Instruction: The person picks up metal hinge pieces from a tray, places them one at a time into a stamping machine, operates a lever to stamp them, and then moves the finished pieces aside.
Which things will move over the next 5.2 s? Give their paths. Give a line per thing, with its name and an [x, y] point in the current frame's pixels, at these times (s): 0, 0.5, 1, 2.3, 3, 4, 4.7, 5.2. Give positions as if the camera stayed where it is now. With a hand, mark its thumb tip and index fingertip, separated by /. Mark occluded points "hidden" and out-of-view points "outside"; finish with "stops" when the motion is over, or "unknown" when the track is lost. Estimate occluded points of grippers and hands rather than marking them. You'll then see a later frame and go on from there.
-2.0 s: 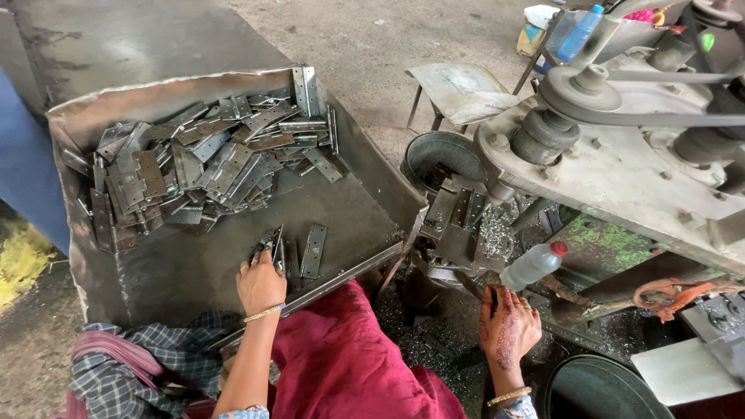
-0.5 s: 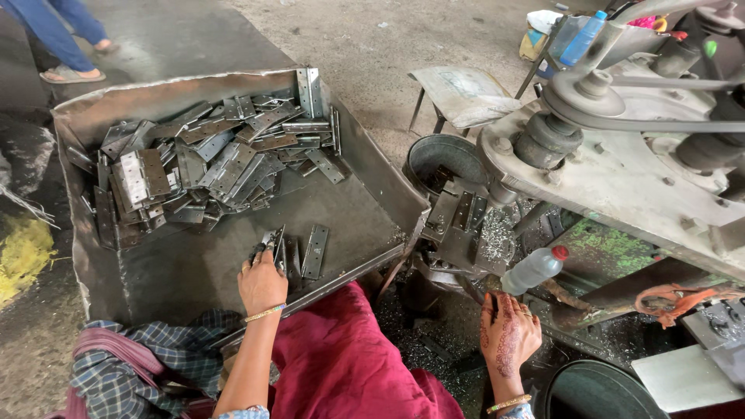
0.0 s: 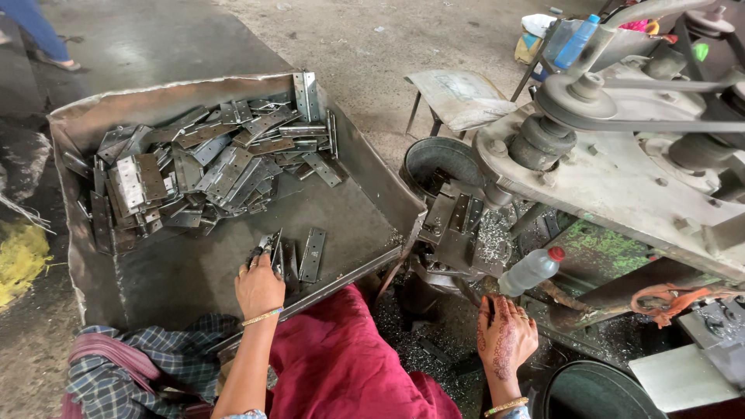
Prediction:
steel butt hinge: [268, 247] [273, 252] [264, 258] [392, 262] [436, 252] [442, 236] [448, 228] [450, 221]
bent metal machine lever: [468, 291] [476, 295] [477, 294] [469, 309] [460, 313] [441, 342] [446, 340] [450, 339]
left hand: [274, 273]/[266, 258] [278, 271]/[263, 256] [261, 276]/[252, 273] [382, 269]/[380, 262] [433, 284]/[430, 277] [437, 266]/[434, 259] [445, 256]/[442, 251] [440, 246]/[440, 240]
right hand: [487, 299]/[494, 298] [491, 301]/[498, 300] [488, 305]/[494, 304] [468, 323]/[482, 317] [464, 336]/[475, 317] [450, 366]/[446, 378] [453, 379]/[460, 374] [458, 374]/[462, 371]

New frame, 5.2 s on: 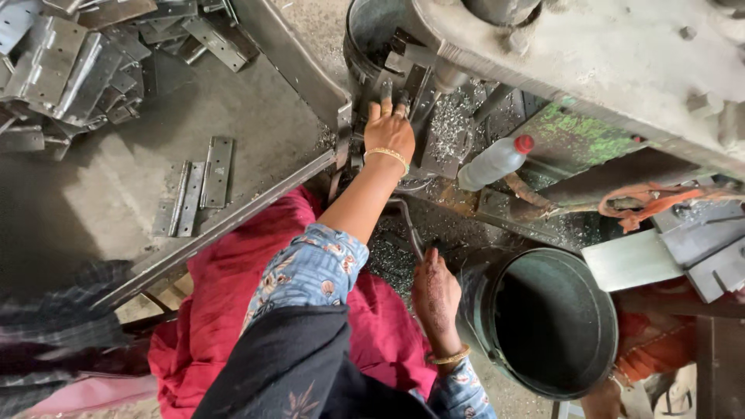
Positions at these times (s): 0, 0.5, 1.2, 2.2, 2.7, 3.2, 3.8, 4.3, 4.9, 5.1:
steel butt hinge: [407, 95] [404, 99] [424, 99] [388, 120] [394, 118] [399, 101] [408, 86] hidden hidden hidden
steel butt hinge: [216, 172] [216, 172] [216, 172] [216, 172] [216, 172] [216, 172] [216, 172] [216, 172] [208, 163] [197, 157]
left hand: [395, 133]/[398, 124] [408, 143]/[398, 131] [443, 141]/[441, 129] [382, 161]/[381, 158] [390, 153]/[386, 140] [395, 147]/[392, 137] [405, 133]/[402, 124] [330, 192]/[322, 191] [221, 174]/[201, 155] [216, 169]/[211, 156]
right hand: [422, 271]/[427, 267] [422, 263]/[430, 250] [428, 254]/[436, 239] [414, 272]/[424, 256] [414, 271]/[423, 257] [413, 266]/[423, 252] [411, 270]/[424, 261] [428, 255]/[443, 243] [433, 226]/[440, 224] [430, 228]/[438, 225]

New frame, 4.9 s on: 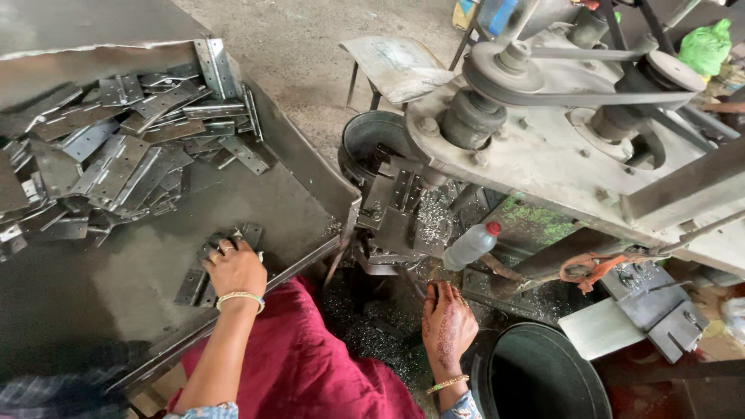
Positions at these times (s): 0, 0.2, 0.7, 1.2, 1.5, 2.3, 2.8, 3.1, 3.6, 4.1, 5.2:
steel butt hinge: [244, 241] [233, 236] [235, 240] [220, 245] [220, 250] [235, 253] [235, 250] [234, 253] [246, 247] [245, 248] [255, 260]
bent metal machine lever: [416, 286] [412, 288] [416, 286] [416, 288] [417, 340] [417, 340] [417, 340] [417, 340] [436, 284] stops
left hand: [248, 252]/[233, 235] [245, 247]/[240, 237] [257, 253]/[230, 236] [226, 249]/[225, 242] [228, 257]/[220, 249] [226, 254]/[222, 249] [242, 258]/[231, 248] [243, 260]/[233, 246] [247, 257]/[235, 248] [247, 259]/[234, 250] [244, 270]/[234, 265]
right hand: [433, 288]/[438, 286] [431, 290]/[436, 288] [432, 293]/[438, 288] [424, 290]/[425, 279] outside/[391, 408] outside outside [460, 366]/[437, 341] [467, 273]/[463, 271] [468, 275]/[467, 271] [474, 279]/[469, 269]

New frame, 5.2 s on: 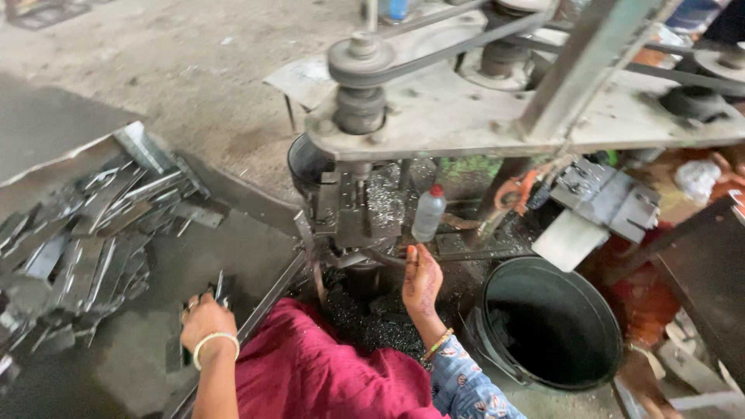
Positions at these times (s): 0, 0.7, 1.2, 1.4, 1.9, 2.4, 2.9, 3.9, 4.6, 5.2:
steel butt hinge: [218, 291] [216, 296] [216, 299] [215, 300] [231, 293] [236, 295] [234, 292] [339, 230] [346, 226] [334, 215]
bent metal machine lever: [387, 261] [377, 252] [383, 253] [380, 249] [386, 252] [381, 258] [385, 254] [370, 264] [356, 258] [352, 260]
right hand: [424, 249]/[419, 242] [376, 250]/[378, 247] [383, 253]/[382, 254] [387, 253]/[383, 253] [398, 253]/[395, 249] [404, 253]/[410, 250] [402, 252]/[403, 251] [395, 259]/[397, 261] [376, 270]/[378, 260] [375, 269]/[380, 261]

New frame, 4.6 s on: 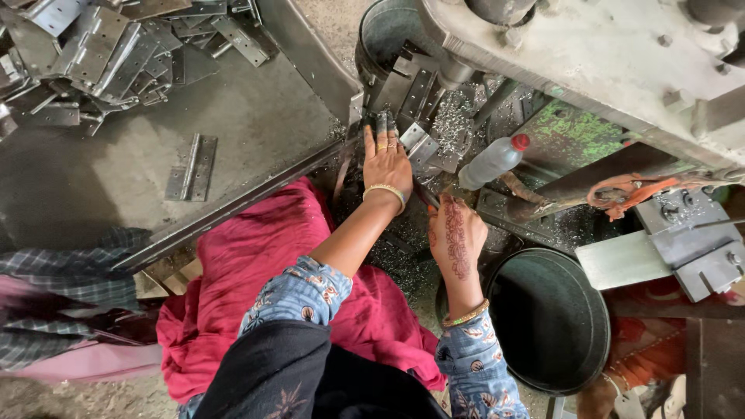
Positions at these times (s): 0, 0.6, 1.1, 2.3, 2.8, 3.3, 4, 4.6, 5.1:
steel butt hinge: [414, 144] [405, 126] [411, 128] [403, 138] [408, 128] [407, 127] [412, 120] [408, 116] [414, 98]
bent metal machine lever: [427, 197] [422, 196] [426, 198] [422, 198] [424, 200] [422, 225] [410, 238] stops
left hand: [397, 160]/[394, 135] [395, 147]/[387, 136] [403, 154]/[401, 140] [396, 172]/[397, 157] [398, 162]/[399, 149] [396, 158]/[398, 142] [403, 145]/[403, 129] [399, 148]/[397, 133] [407, 140]/[407, 131]
right hand: [433, 212]/[441, 202] [434, 211]/[442, 203] [436, 215]/[443, 201] [432, 218]/[442, 199] [432, 221]/[442, 205] [422, 250]/[433, 238] [414, 263]/[423, 255] stops

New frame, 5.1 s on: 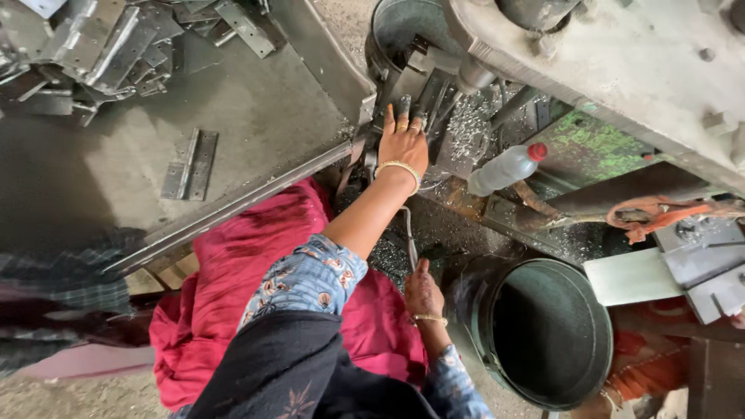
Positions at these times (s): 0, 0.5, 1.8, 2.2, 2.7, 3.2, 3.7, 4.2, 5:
steel butt hinge: [428, 100] [433, 91] [421, 137] [420, 128] [426, 118] [423, 116] [429, 104] [435, 94] [424, 91]
bent metal machine lever: [411, 247] [409, 246] [426, 227] [411, 243] [415, 241] [411, 242] [413, 250] [415, 240] [416, 244]
left hand: [418, 144]/[418, 134] [423, 129]/[424, 112] [405, 170]/[403, 163] [406, 162]/[408, 146] [414, 149]/[410, 141] [409, 159]/[408, 144] [421, 151]/[419, 137] [421, 126]/[420, 107] [419, 139]/[418, 115]
right hand: [412, 273]/[426, 263] [409, 279]/[422, 268] [432, 251]/[445, 247] [416, 267]/[418, 269] [417, 263]/[432, 256] [416, 270]/[429, 262] [409, 274]/[424, 258] [417, 264]/[421, 261] [416, 269]/[427, 261]

